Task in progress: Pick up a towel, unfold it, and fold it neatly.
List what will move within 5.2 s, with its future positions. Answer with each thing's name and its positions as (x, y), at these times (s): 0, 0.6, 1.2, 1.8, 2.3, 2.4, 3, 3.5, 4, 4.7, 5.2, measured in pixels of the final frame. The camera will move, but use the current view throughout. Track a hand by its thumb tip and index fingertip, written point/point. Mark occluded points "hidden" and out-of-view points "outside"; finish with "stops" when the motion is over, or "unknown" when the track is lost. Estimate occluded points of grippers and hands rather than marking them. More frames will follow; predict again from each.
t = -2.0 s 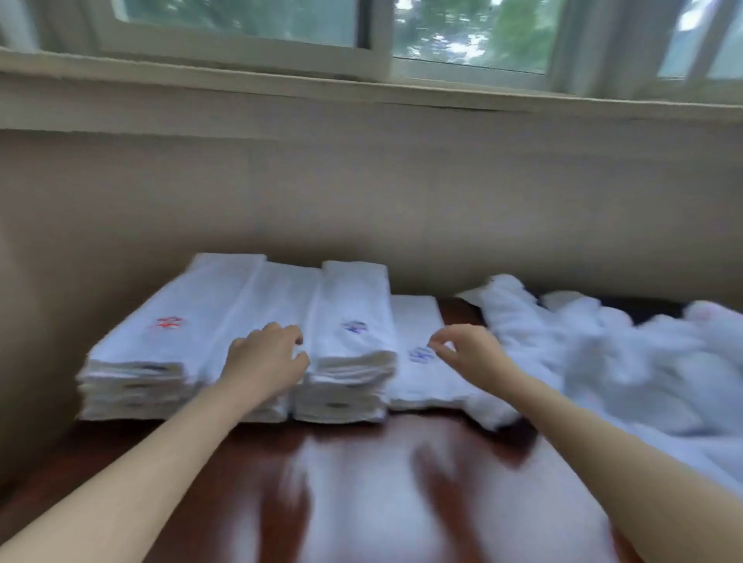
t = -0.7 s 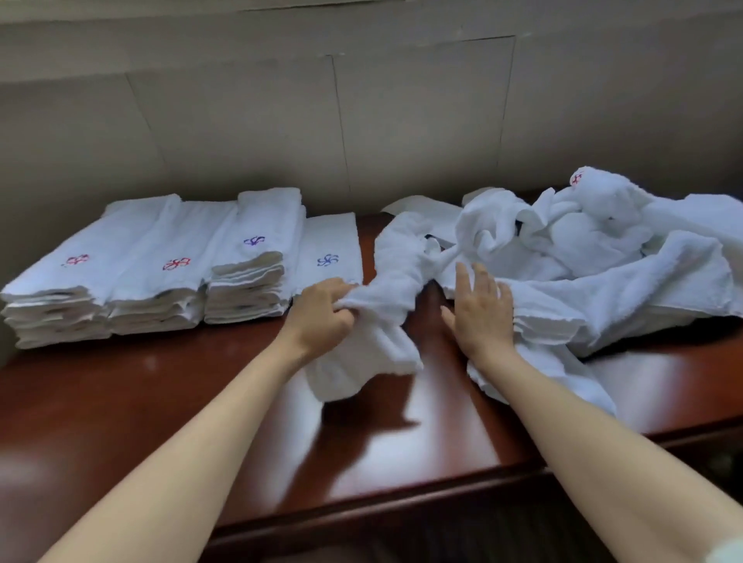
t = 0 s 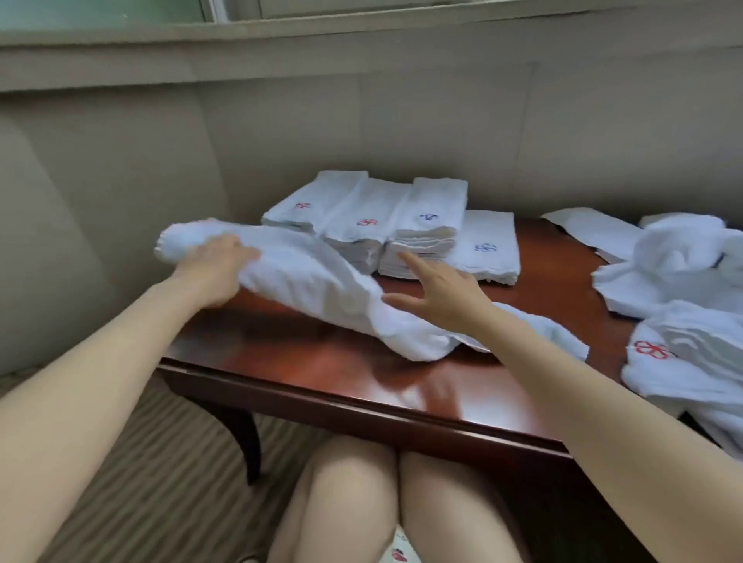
white towel with red flower emblem: (348, 296) (405, 311) (404, 316) (416, 344) (413, 350) (415, 348) (413, 339) (418, 339) (425, 329) (421, 303) (402, 306)
left hand: (231, 282)/(252, 258) (397, 322)/(382, 307) (367, 325)/(373, 307) (342, 334)/(368, 314) (356, 358)/(364, 350) (383, 338)/(375, 344) (391, 260)/(380, 274) (365, 263)/(382, 263) (336, 287)/(337, 284) (311, 257)/(320, 259) (272, 262)/(277, 259)
right hand: (387, 291)/(397, 251) (447, 315)/(465, 302) (450, 299)/(477, 319) (470, 360)/(497, 369) (519, 319)/(514, 333) (524, 306)/(514, 310) (461, 320)/(469, 319) (487, 317)/(485, 316) (534, 271)/(514, 278) (546, 273)/(543, 256) (523, 274)/(520, 258)

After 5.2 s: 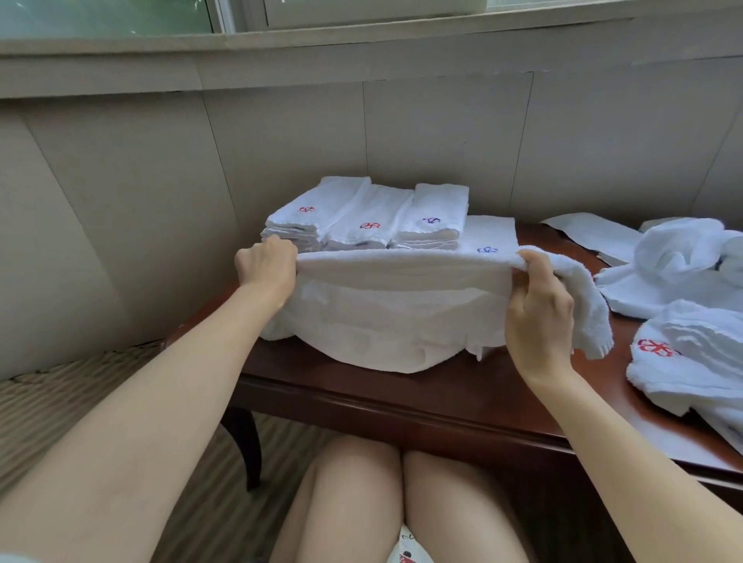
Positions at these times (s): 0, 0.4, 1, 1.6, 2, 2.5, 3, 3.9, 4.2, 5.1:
white towel with red flower emblem: (406, 304) (403, 306) (413, 307) (418, 336) (414, 335) (415, 347) (394, 344) (388, 341) (394, 342) (396, 349)
left hand: (277, 262)/(281, 259) (274, 266)/(260, 266) (246, 233)/(248, 228) (319, 289)/(302, 272) (256, 342)/(216, 344) (208, 328)/(202, 325) (473, 356)/(468, 336) (534, 337)/(541, 346) (528, 332)/(536, 341) (355, 327)/(348, 309)
right hand: (527, 270)/(524, 254) (563, 263)/(558, 245) (585, 253)/(586, 242) (489, 302)/(500, 285) (354, 368)/(357, 344) (365, 370)/(356, 376) (562, 386)/(575, 370) (572, 332)/(572, 321) (611, 308)/(605, 312) (430, 353)/(430, 334)

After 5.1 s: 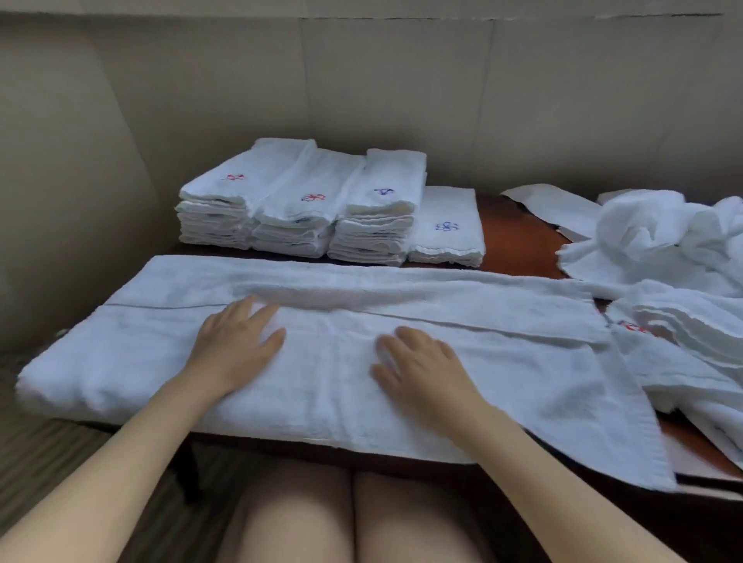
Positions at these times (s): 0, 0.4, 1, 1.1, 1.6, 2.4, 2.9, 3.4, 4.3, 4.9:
left hand: (292, 324)/(285, 300) (192, 307)/(191, 289) (149, 289)/(169, 286) (137, 278)/(153, 278) (128, 305)/(142, 302) (390, 330)/(395, 330) (398, 337)/(398, 335) (402, 326)/(398, 329) (368, 323)/(347, 295) (233, 281)/(221, 264)
right hand: (381, 355)/(383, 329) (314, 327)/(309, 316) (293, 290)/(309, 280) (316, 289)/(321, 289) (321, 322)/(313, 307) (527, 335)/(518, 321) (591, 349)/(580, 336) (616, 357)/(595, 351) (437, 323)/(456, 301) (269, 284)/(258, 269)

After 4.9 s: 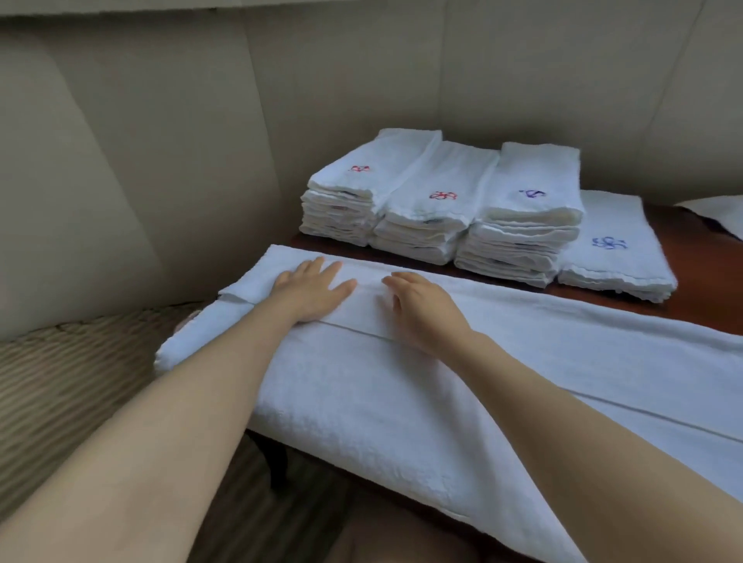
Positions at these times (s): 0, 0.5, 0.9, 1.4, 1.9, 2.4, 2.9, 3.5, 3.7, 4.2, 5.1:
white towel with red flower emblem: (447, 371) (447, 371) (473, 373) (479, 376) (506, 346) (476, 320) (474, 329) (459, 323) (457, 321) (478, 330) (478, 330)
left hand: (353, 281)/(339, 260) (266, 267)/(262, 264) (243, 331)/(262, 323) (254, 391)/(257, 377) (210, 278)/(235, 269) (269, 235)/(286, 231) (303, 255)/(317, 231) (593, 344)/(577, 331) (621, 360)/(594, 323) (573, 282)/(557, 288) (384, 280)/(383, 278)
right hand: (396, 292)/(382, 273) (354, 295)/(370, 278) (256, 404)/(278, 387) (316, 369)/(311, 363) (436, 352)/(422, 344) (467, 270)/(480, 284) (466, 278)/(474, 281) outside outside outside (464, 290)/(438, 287)

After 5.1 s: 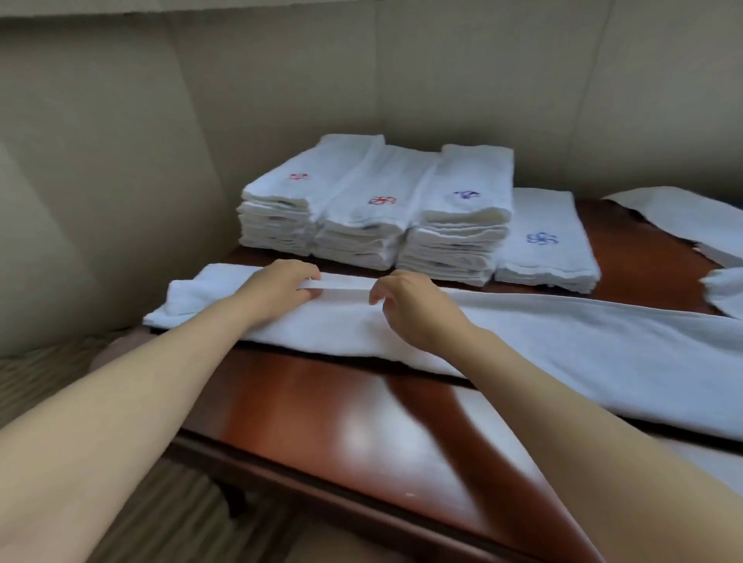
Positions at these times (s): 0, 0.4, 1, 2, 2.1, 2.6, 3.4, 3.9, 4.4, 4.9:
white towel with red flower emblem: (430, 331) (383, 320) (393, 321) (431, 334) (431, 341) outside (661, 364) (652, 366) (632, 365) (654, 370)
left hand: (324, 290)/(324, 288) (213, 251)/(216, 251) (197, 282)/(173, 298) (239, 210)/(222, 205) (350, 139)/(338, 133) (700, 179)/(717, 191) (491, 311)/(475, 279) (493, 314)/(478, 282) (494, 317)/(481, 284) (464, 314)/(422, 306)
right hand: (398, 295)/(374, 293) (331, 289)/(326, 291) (327, 268)/(325, 262) (349, 209)/(345, 229) (439, 141)/(397, 181) (740, 213)/(681, 234) outside (741, 346)/(709, 311) (651, 328)/(659, 319) (672, 370)/(687, 319)

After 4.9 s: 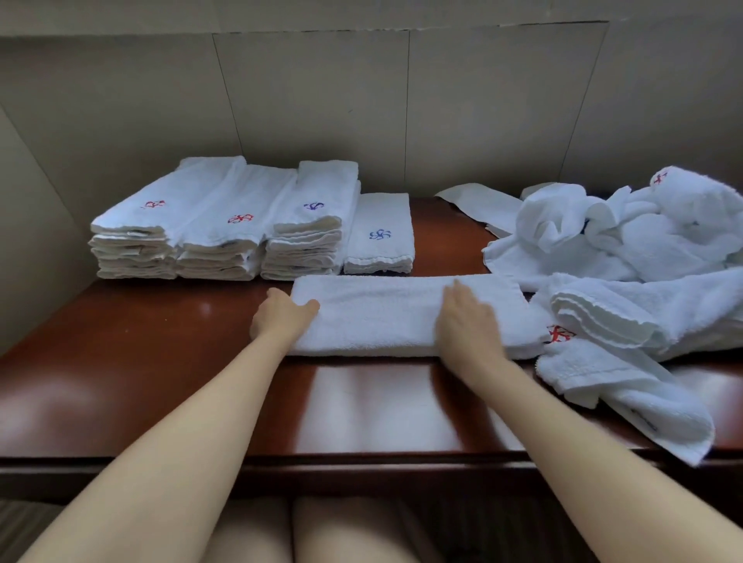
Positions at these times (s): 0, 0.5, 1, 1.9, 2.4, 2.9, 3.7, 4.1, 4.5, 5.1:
white towel with red flower emblem: (406, 316) (313, 226) (152, 127) (258, 200) (258, 204) (252, 193) stops
white towel with red flower emblem and label: (633, 327) (633, 327) hidden hidden hidden hidden (721, 300) (636, 314) (502, 343) (475, 342)
left hand: (311, 304)/(280, 304) (229, 139)/(243, 155) (145, 247)/(156, 231) (204, 200)/(214, 203) (201, 213)/(206, 219) (224, 213)/(240, 202) (584, 327)/(572, 300) (460, 308)/(470, 298) (393, 375)/(389, 336) (313, 319)/(308, 293)
right hand: (443, 315)/(451, 279) (303, 192)/(297, 170) (94, 6)/outside (262, 142)/(290, 144) (286, 175)/(294, 159) (304, 189)/(309, 191) (605, 293)/(609, 286) (450, 313)/(461, 315) (405, 293)/(405, 292) (451, 312)/(437, 306)

